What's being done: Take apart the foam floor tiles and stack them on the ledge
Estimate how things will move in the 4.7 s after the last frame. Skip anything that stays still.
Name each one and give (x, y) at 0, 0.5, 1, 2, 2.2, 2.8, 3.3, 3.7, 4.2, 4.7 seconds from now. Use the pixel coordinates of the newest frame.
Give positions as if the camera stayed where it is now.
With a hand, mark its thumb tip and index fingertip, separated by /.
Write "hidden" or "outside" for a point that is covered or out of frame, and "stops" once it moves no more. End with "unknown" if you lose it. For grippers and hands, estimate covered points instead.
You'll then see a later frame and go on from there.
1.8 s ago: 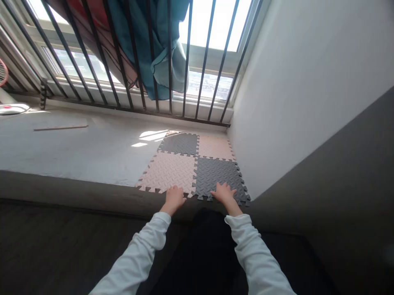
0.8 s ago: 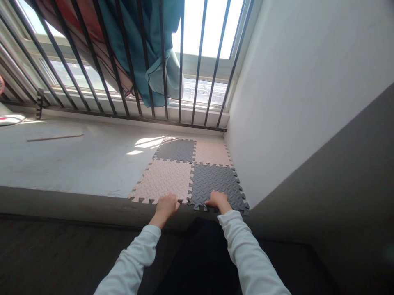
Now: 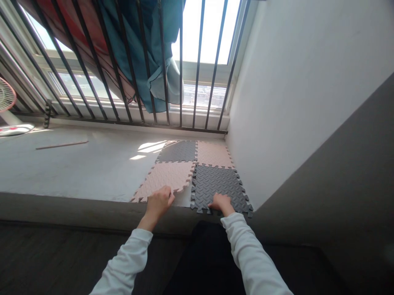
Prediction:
pink foam floor tile: (166, 179) (166, 184) (166, 185) (159, 191) (147, 194) (94, 172) (115, 187) (116, 184) (113, 187) (113, 187)
left hand: (171, 193)/(170, 195) (165, 209)/(164, 211) (179, 208)/(178, 207) (158, 219)/(160, 219) (132, 224)/(136, 221) (42, 185)/(37, 183) (117, 208)/(119, 207) (133, 198)/(134, 194) (185, 169)/(185, 168) (187, 166)/(185, 164)

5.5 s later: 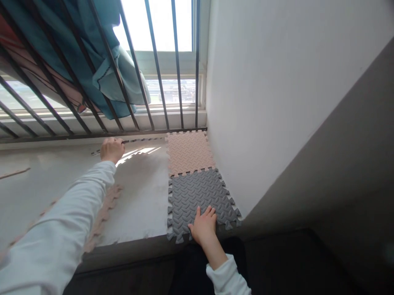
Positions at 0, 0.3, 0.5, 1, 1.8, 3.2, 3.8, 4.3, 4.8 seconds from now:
gray foam floor tile: (132, 142) (93, 162) (46, 202) (56, 229) (58, 223) stops
pink foam floor tile: (190, 152) (190, 152) (190, 152) (190, 152) (190, 152) (192, 155) (188, 144) hidden hidden
left hand: (124, 144)/(123, 142) (77, 166)/(79, 163) (48, 222)/(54, 217) (62, 264)/(65, 258) (92, 241)/(98, 238) (170, 160)/(174, 160) (173, 128)/(176, 130) unknown
right hand: (189, 224)/(199, 206) (190, 223)/(200, 206) (190, 223)/(200, 205) (191, 222)/(201, 206) (190, 223)/(201, 206) (184, 239)/(199, 209) (186, 239)/(199, 209) stops

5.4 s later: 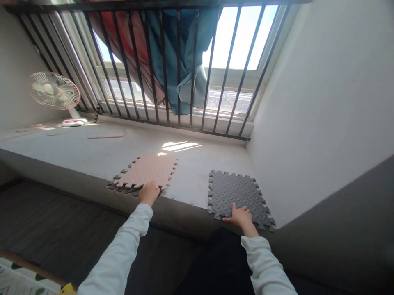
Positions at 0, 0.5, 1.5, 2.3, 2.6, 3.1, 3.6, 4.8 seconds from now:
gray foam floor tile: (238, 197) (238, 197) (238, 197) (238, 197) (238, 197) (238, 197) (238, 197) (149, 173)
left hand: (157, 188)/(156, 188) (150, 196)/(148, 197) (147, 196)/(145, 195) (148, 196)/(147, 195) (147, 196)/(146, 195) (154, 199)/(153, 193) (212, 216)/(210, 211) (121, 180)/(124, 177)
right hand: (224, 219)/(236, 203) (224, 219)/(236, 202) (224, 219)/(236, 203) (224, 219)/(236, 203) (223, 219)/(235, 203) (223, 219)/(235, 203) (236, 217)/(234, 206) (223, 215)/(221, 208)

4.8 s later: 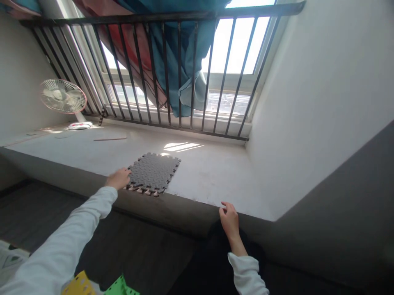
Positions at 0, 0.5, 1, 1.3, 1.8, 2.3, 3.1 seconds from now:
left hand: (127, 177)/(130, 174) (164, 190)/(161, 189) (158, 192)/(155, 193) (160, 189)/(158, 190) (158, 191)/(157, 190) stops

